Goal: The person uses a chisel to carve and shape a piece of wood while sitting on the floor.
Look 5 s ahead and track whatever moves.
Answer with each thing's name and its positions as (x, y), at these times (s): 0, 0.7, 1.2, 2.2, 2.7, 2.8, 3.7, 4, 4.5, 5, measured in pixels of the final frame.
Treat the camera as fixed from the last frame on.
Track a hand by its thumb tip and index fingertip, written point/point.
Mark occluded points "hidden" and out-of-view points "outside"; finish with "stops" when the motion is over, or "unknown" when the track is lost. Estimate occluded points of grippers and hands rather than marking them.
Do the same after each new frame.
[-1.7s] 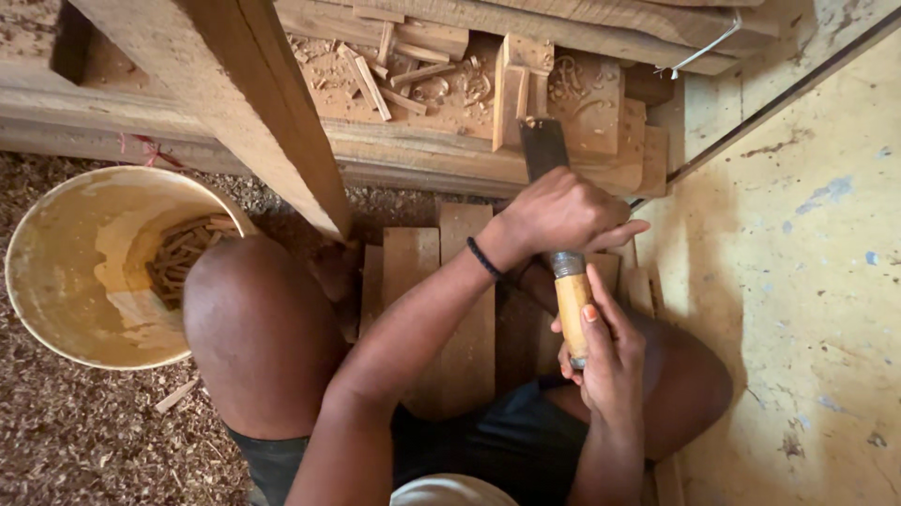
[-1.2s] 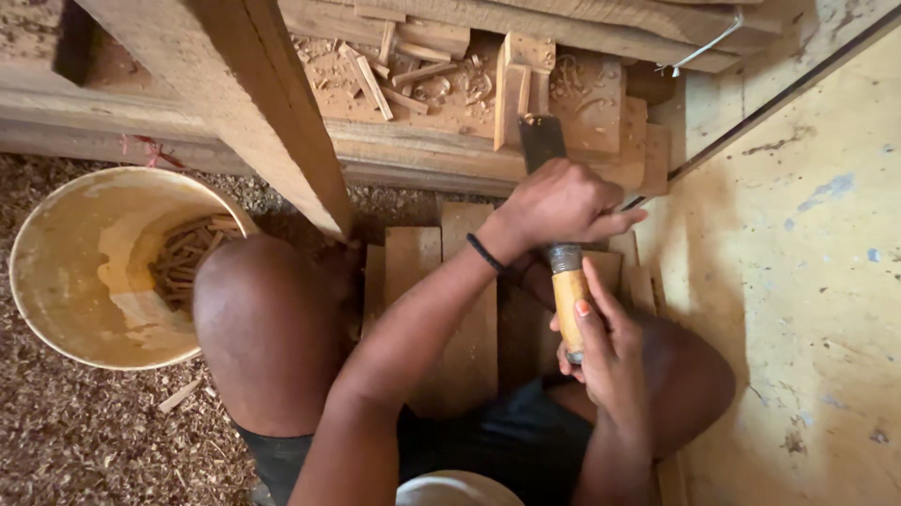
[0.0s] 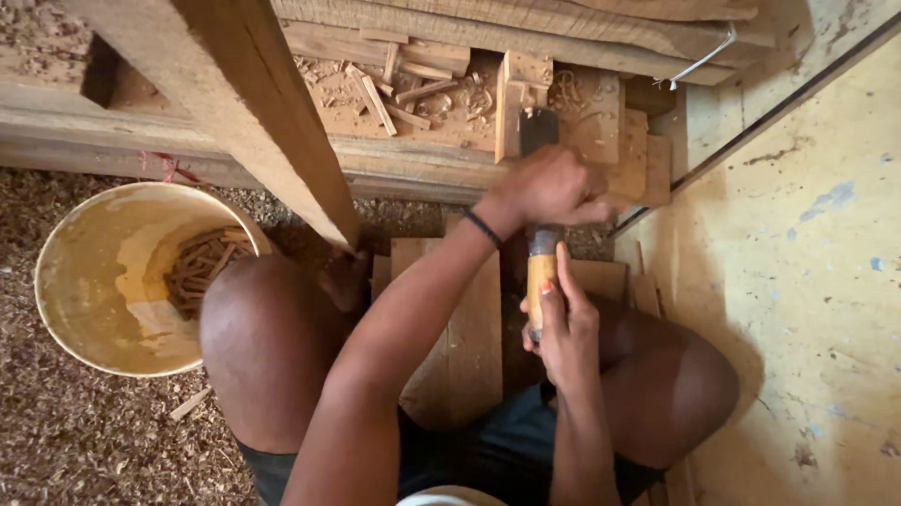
wide chisel with wooden handle: (542, 229) (546, 218) (582, 264) (559, 259) (552, 239) (554, 236) (559, 203) (594, 216) (553, 244) (550, 248)
left hand: (616, 207)/(576, 200) (620, 223)/(585, 198) (654, 254)/(612, 242) (636, 233)/(588, 228) (615, 212)/(587, 205) (620, 213)/(593, 200) (586, 171)/(577, 154) (524, 136)/(508, 104) (526, 157)/(522, 125) (522, 138)/(520, 124)
right hand: (546, 284)/(559, 244) (569, 269)/(568, 238) (597, 324)/(605, 283) (574, 318)/(581, 277) (558, 301)/(570, 258) (559, 297)/(572, 255) (586, 253)/(582, 220) (599, 275)/(609, 244) (556, 301)/(569, 271) (551, 306)/(566, 277)

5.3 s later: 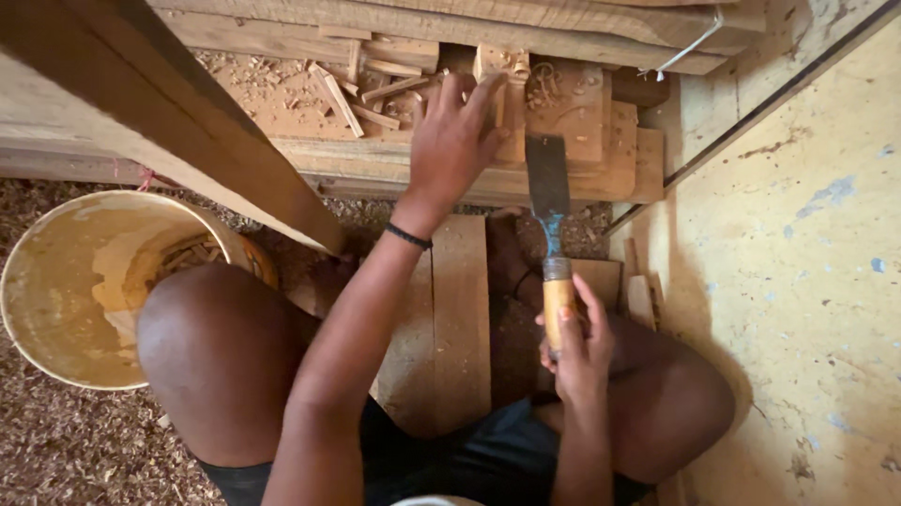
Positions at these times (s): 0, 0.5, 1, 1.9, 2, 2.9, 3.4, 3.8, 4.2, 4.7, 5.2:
wide chisel with wooden handle: (555, 249) (574, 263) (566, 262) (556, 248) (554, 245) (558, 214) (583, 261) (583, 261) (579, 258) (561, 252) (547, 226)
left hand: (503, 135)/(500, 70) (631, 256)/(640, 194) (639, 251)/(594, 242) (633, 232)/(581, 225) (632, 231)/(579, 222) (640, 209)/(594, 194) (662, 238)/(620, 232) (661, 241)/(621, 235) (655, 234)/(618, 225) (639, 218)/(595, 217) (616, 193)/(584, 186)
right hand: (562, 309)/(573, 278) (591, 327)/(599, 291) (593, 327)/(595, 287) (567, 315)/(577, 275) (563, 312)/(574, 273) (575, 281)/(584, 241) (613, 327)/(614, 285) (617, 326)/(615, 285) (612, 321)/(609, 279) (583, 316)/(587, 272) (561, 289)/(567, 245)

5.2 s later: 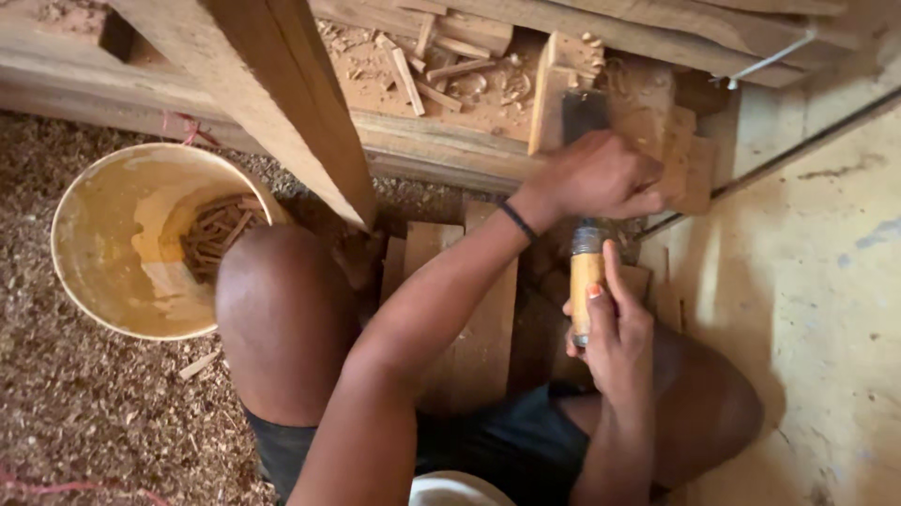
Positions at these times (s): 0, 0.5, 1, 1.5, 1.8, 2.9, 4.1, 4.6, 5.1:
wide chisel with wooden handle: (587, 224) (584, 214) (638, 193) (594, 241) (580, 247) (602, 256) (597, 258) (588, 255) (590, 241)
left hand: (666, 198)/(630, 186) (658, 186)/(622, 178) (635, 188)/(614, 166) (568, 138)/(563, 98) (565, 132)/(565, 106) (604, 157)/(582, 55) (681, 256)/(633, 241) (679, 250)/(618, 234) (679, 231)/(621, 220)
right hand: (594, 289)/(605, 245) (584, 281)/(600, 234) (647, 272)/(650, 228) (598, 305)/(609, 271) (573, 314)/(595, 278) (615, 321)/(621, 289) (625, 324)/(621, 286) (601, 328)/(608, 288) (597, 308)/(609, 270)

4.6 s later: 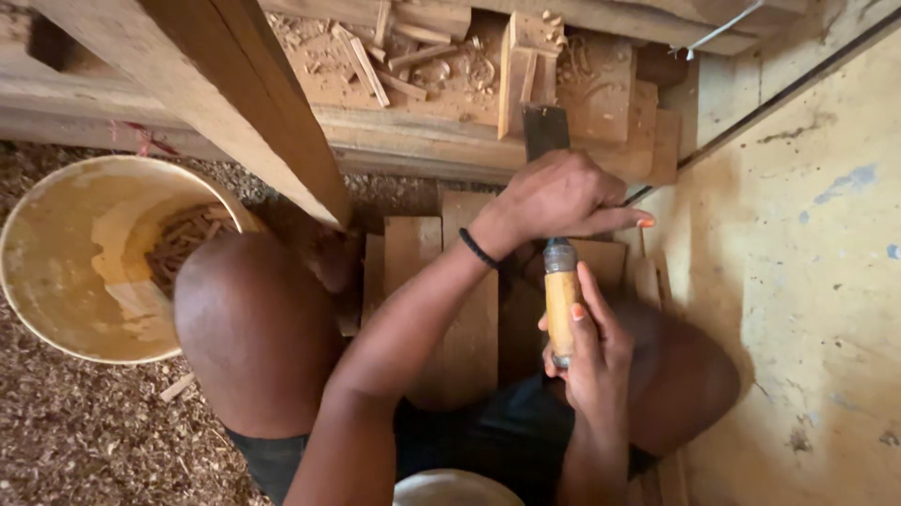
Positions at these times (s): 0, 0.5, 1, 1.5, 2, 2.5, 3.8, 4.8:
wide chisel with wooden handle: (558, 236) (559, 222) (557, 219) (556, 195) (587, 224) (578, 236) (571, 223) (560, 202)
left hand: (644, 224)/(585, 213) (643, 205)/(587, 199) (644, 203)/(589, 193) (639, 182)/(588, 170) (672, 211)/(623, 201) (659, 212)/(611, 207) (641, 174)/(611, 178) (630, 154)/(613, 158)
right hand: (576, 307)/(580, 267) (571, 288)/(580, 250) (566, 284)/(574, 243) (565, 255)/(574, 217) (615, 290)/(613, 251) (608, 297)/(605, 258) (580, 290)/(592, 247) (568, 266)/(578, 223)

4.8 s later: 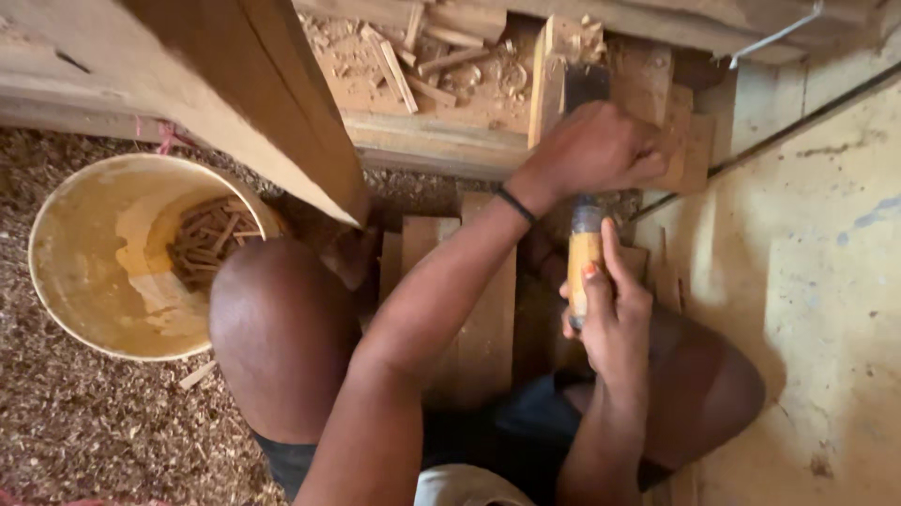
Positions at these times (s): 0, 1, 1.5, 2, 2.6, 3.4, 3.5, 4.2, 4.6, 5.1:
wide chisel with wooden handle: (586, 201) (603, 223) (586, 228) (601, 239) (599, 242) (597, 233) (597, 233) (584, 217) (577, 209) (574, 186)
left hand: (662, 154)/(644, 157) (561, 114)/(550, 76) (553, 116)/(545, 91) (584, 125)/(553, 48) (676, 226)/(642, 206) (656, 192)/(634, 183) (654, 194)/(633, 183) (640, 184)/(633, 167) (630, 178)/(633, 161) (631, 152)/(628, 130)
right hand: (591, 268)/(603, 223) (605, 284)/(619, 250) (579, 292)/(589, 264) (601, 304)/(619, 269) (624, 315)/(625, 273) (616, 300)/(620, 259) (617, 301)/(622, 259) (594, 283)/(605, 242) (585, 278)/(598, 236) (582, 251)/(593, 214)

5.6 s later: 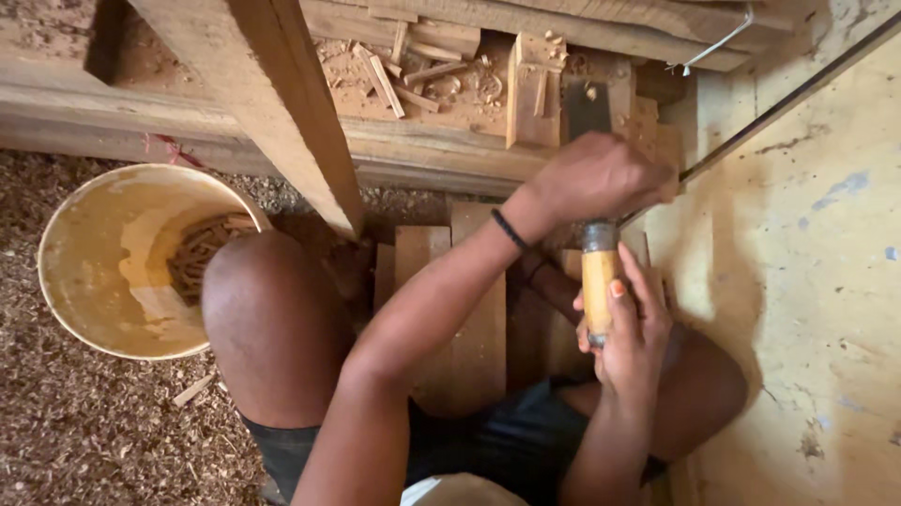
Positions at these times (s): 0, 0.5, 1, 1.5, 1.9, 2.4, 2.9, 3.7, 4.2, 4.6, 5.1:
wide chisel with wooden handle: (597, 216) (561, 224) (568, 214) (559, 195) (623, 189) (604, 211) (587, 209) (600, 217) (594, 222) (594, 227) (599, 233)
thin wooden peg: (541, 94) (541, 94) (541, 94) (541, 94) (541, 94) (532, 91) (502, 211) (633, 98) stops
left hand: (662, 196)/(646, 184) (619, 200)/(603, 185) (630, 188)/(598, 177) (620, 164)/(609, 153) (560, 137)/(532, 102) (518, 94)/(502, 90) (468, 212)/(460, 185) (226, 91)/(203, 108) outside unknown
right hand: (618, 281)/(620, 244) (575, 286)/(582, 250) (578, 275)/(590, 237) (573, 248)/(581, 216) (619, 256)/(633, 223) (591, 278)/(612, 246) (580, 263)/(598, 237) (578, 268)/(609, 248) (571, 272)/(601, 252) (573, 280)/(599, 262) (573, 286)/(601, 268)

